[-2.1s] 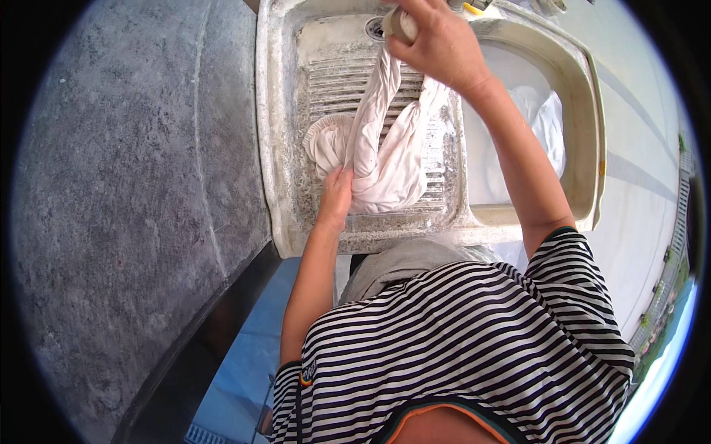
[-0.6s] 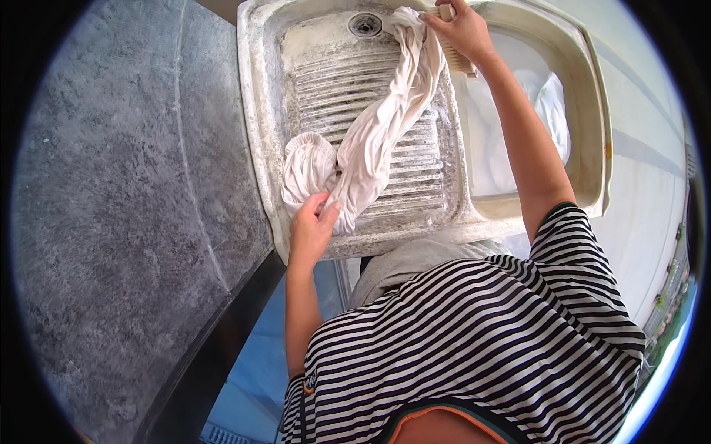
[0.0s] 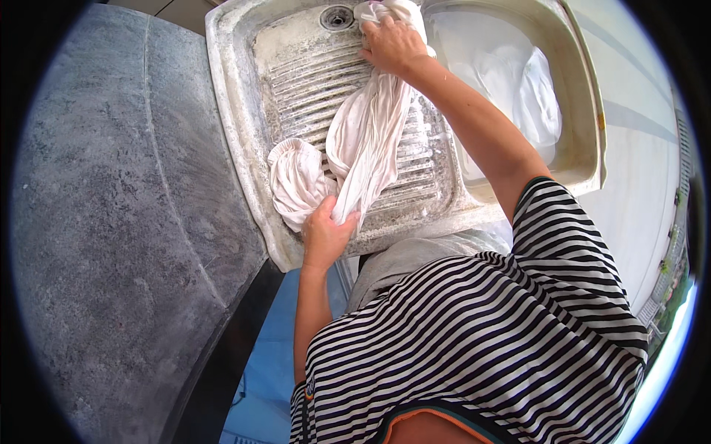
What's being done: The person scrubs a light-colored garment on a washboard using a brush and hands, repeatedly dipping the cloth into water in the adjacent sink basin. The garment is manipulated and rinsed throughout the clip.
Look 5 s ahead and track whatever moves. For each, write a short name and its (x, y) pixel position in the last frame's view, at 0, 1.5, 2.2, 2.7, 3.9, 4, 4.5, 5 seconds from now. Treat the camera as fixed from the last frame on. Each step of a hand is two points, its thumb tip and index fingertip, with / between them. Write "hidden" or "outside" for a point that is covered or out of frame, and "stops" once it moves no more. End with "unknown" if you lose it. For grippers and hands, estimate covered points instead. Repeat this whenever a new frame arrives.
pale pink garment: (361, 144) (335, 158) (364, 148) (363, 150) (380, 122) (367, 127) (355, 131) (334, 151)
wooden scrub brush: (400, 50) (414, 96) (467, 153) (422, 74) (417, 55) (418, 34) (410, 77) (414, 46)
left hand: (355, 213)/(341, 210) (259, 202)/(263, 209) (283, 198)/(290, 200) (298, 206)/(307, 208) (364, 146)/(356, 141) (339, 142)/(336, 142) (362, 179)/(355, 173) (325, 205)/(320, 195)
right hand: (360, 48)/(369, 26) (398, 100)/(392, 88) (461, 156)/(450, 147) (379, 65)/(395, 52) (382, 23)/(381, 24) outside/(390, 5) (371, 70)/(368, 59) (371, 11)/(370, 5)

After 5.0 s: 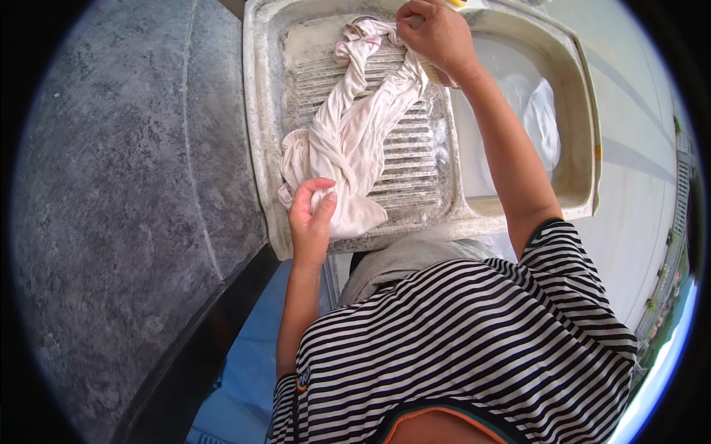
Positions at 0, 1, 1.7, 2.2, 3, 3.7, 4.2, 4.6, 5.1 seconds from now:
pale pink garment: (350, 144) (366, 144) (376, 124) (378, 125) (369, 146) (366, 114) (350, 145) (381, 129) (383, 139)
wooden scrub brush: (435, 61) (420, 100) (394, 174) (382, 180) (384, 38) (389, 158) (386, 63) (424, 51) (403, 49)
left hand: (333, 195)/(329, 185) (368, 200)/(356, 177) (372, 196)/(371, 187) (379, 220)/(382, 204) (385, 219)/(392, 206) (386, 208)/(384, 205) (300, 187)/(305, 184) (382, 198)/(376, 177) (377, 199)/(373, 189)
right hand: (403, 24)/(402, 19) (387, 90)/(390, 85) (357, 188)/(348, 168) (352, 184)/(349, 149) (352, 46)/(369, 29) (356, 149)/(363, 118) (354, 46)/(368, 32) (393, 21)/(406, 8) (372, 46)/(388, 32)

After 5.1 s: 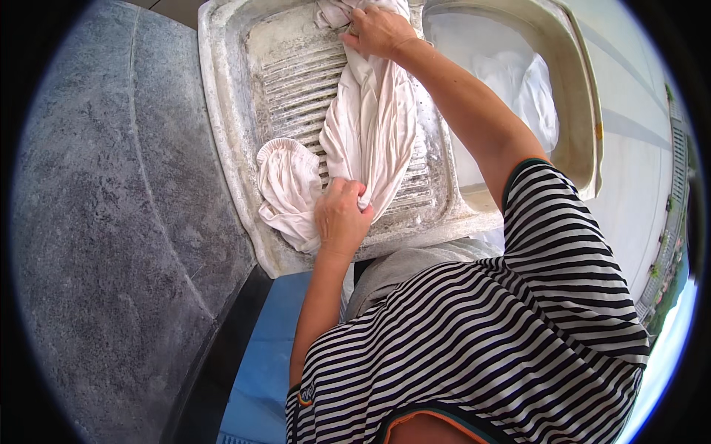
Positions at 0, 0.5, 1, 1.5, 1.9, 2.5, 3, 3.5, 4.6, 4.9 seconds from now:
pale pink garment: (364, 139) (365, 142) (362, 138) (373, 152) (344, 134) (352, 112) (333, 156) (353, 118) (337, 152) (349, 141)
wooden scrub brush: (375, 36) (373, 28) (366, 26) (433, 40) (383, 154) (361, 161) (378, 61) (365, 169) (348, 75) (439, 59)
left hand: (366, 204)/(360, 194) (377, 230)/(368, 230) (348, 214)/(332, 218) (381, 113)/(370, 110) (378, 199)/(367, 188) (380, 211)/(374, 203) (312, 194)/(311, 189) (377, 227)/(377, 221) (316, 200)/(312, 193) (366, 222)/(365, 215)
right hand: (340, 37)/(357, 19) (336, 29)/(357, 16) (330, 27)/(346, 19) outside (348, 169)/(342, 133) (343, 182)/(333, 154) (328, 46)/(336, 35) (346, 190)/(333, 165) (293, 64)/(306, 45) (404, 15)/(420, 5)

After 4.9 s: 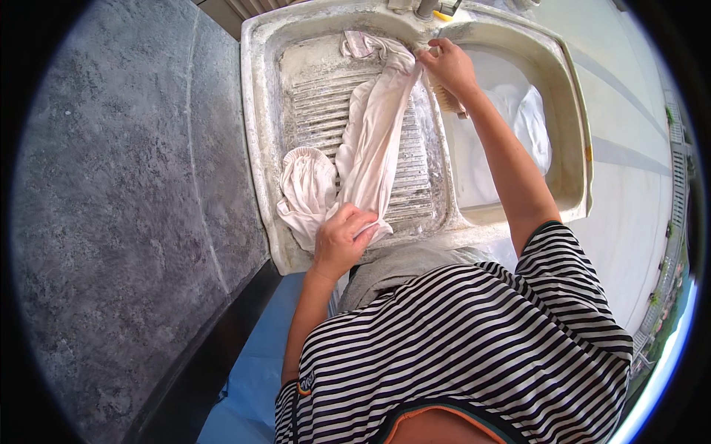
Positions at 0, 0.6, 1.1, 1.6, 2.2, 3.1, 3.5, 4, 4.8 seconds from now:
pale pink garment: (364, 155) (368, 165) (366, 162) (351, 152) (351, 152) (368, 165) (373, 176) (369, 177) (338, 161)
wooden scrub brush: (444, 91) (381, 108) (372, 107) (388, 65) (422, 111) (458, 68) (379, 123) (377, 127) (390, 99)
left hand: (374, 227)/(373, 220) (388, 238)/(389, 232) (392, 232)/(391, 225) (321, 157)/(317, 151) (341, 189)/(329, 188) (362, 193)/(359, 178) (365, 220)/(361, 192) (358, 206)/(351, 180) (323, 169)/(301, 146)
right hand: (417, 52)/(431, 43) (346, 115)/(361, 89) (337, 116)/(349, 97) (352, 47)/(364, 32) (380, 114)/(378, 110) (406, 56)/(405, 47) (354, 124)/(363, 100) (353, 134)/(357, 108) (355, 94)/(362, 75)

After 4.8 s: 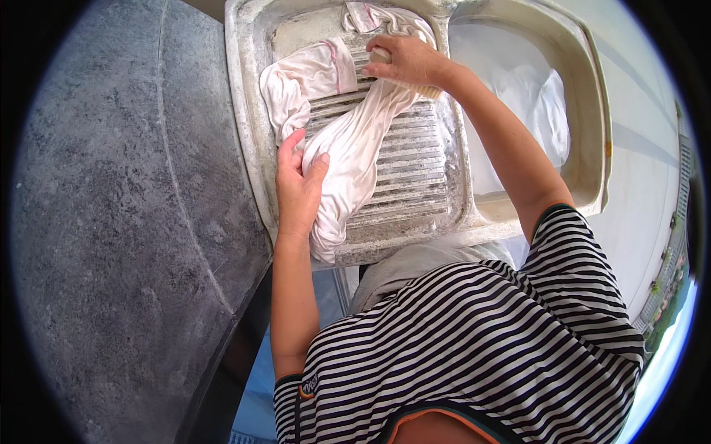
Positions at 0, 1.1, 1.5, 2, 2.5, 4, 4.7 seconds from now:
pale pink garment: (347, 150) (355, 128) (346, 136) (343, 137) (370, 115) (370, 144) (380, 142)
wooden scrub brush: (405, 78) (421, 45) (401, 106) (406, 37) (397, 162) (379, 105) (383, 107)
left hand: (329, 160)/(304, 134) (353, 177)/(336, 149) (346, 220)/(338, 215) (304, 205)/(305, 177) (400, 202)/(401, 177) (356, 177)/(357, 170) (363, 171)/(355, 168)
right hand: (365, 72)/(372, 50) (392, 43)/(392, 18) (375, 109)/(360, 96) (393, 36)/(386, 18) (365, 169)/(361, 122) (350, 119)/(351, 89) (353, 107)/(353, 81)

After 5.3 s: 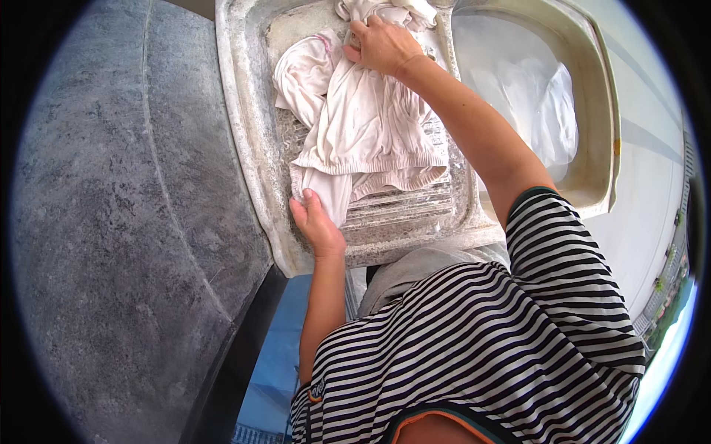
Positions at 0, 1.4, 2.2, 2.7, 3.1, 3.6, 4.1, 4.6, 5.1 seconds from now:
pale pink garment: (361, 122) (406, 118) (380, 131) (402, 127) (391, 85) (387, 87) (388, 87) (363, 124) (369, 105)
wooden scrub brush: (378, 50) (546, 227) (405, 94) (363, 50) (388, 140) (399, 157) (410, 168) (422, 63) outside
left hand: (304, 189)/(303, 187) (409, 183)/(351, 115) (378, 189)/(359, 172) (405, 205)/(408, 194) (406, 206)/(407, 193) (412, 208)/(407, 191) (408, 206)/(402, 194) (335, 225)/(328, 214) (383, 199)/(337, 160)
right hand: (346, 55)/(354, 34) (599, 168)/(592, 106) (374, 101)/(373, 60) (326, 64)/(334, 37) (358, 144)/(350, 110) (364, 160)/(354, 125) (380, 174)/(372, 137) (378, 49)/(395, 30) (337, 4)/outside

